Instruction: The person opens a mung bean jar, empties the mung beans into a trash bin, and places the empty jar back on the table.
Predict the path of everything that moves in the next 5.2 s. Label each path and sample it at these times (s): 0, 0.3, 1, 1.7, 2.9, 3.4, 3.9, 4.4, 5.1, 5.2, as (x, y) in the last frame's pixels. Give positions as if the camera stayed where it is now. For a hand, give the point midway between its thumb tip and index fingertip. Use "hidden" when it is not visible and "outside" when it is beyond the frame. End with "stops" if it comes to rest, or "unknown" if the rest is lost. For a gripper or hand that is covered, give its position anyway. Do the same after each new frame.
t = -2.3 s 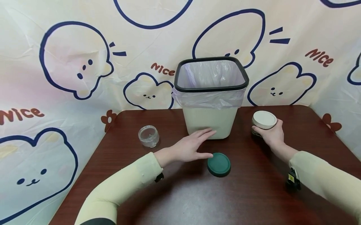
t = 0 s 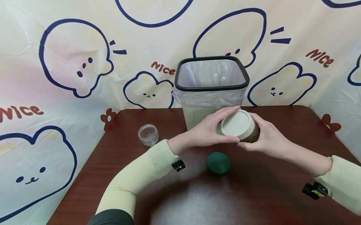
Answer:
clear jar of mung beans: (246, 131) (245, 131) (243, 131) (239, 132) stops
right hand: (236, 129) (235, 128) (233, 129) (231, 129) (230, 132) (229, 133) (231, 130) stops

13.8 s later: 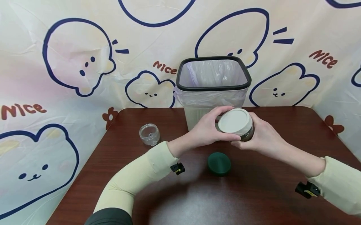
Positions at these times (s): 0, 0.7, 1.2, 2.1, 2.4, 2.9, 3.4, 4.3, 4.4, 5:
white jar lid: (235, 122) (233, 123) (233, 123) (233, 124) (233, 123) (233, 121) (234, 121) (231, 122) (230, 121) (223, 117)
left hand: (232, 122) (230, 121) (231, 122) (230, 123) (230, 123) (232, 121) (229, 120) (230, 122) (231, 121) (223, 117)

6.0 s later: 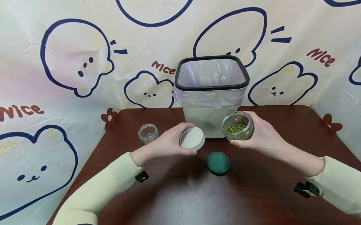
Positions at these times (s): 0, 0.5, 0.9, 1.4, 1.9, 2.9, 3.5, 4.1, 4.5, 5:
clear jar of mung beans: (238, 127) (237, 127) (238, 127) (238, 127) (239, 127) (250, 122) (256, 115) (265, 106) (270, 91) (266, 62)
white jar lid: (192, 139) (182, 153) (177, 157) stops
left hand: (192, 139) (180, 154) (176, 158) (175, 159) (175, 159) (177, 128) (183, 97) (195, 92) stops
right hand: (231, 127) (231, 128) (232, 128) (232, 128) (232, 128) (244, 122) (252, 114) (259, 104) (263, 90) (259, 61)

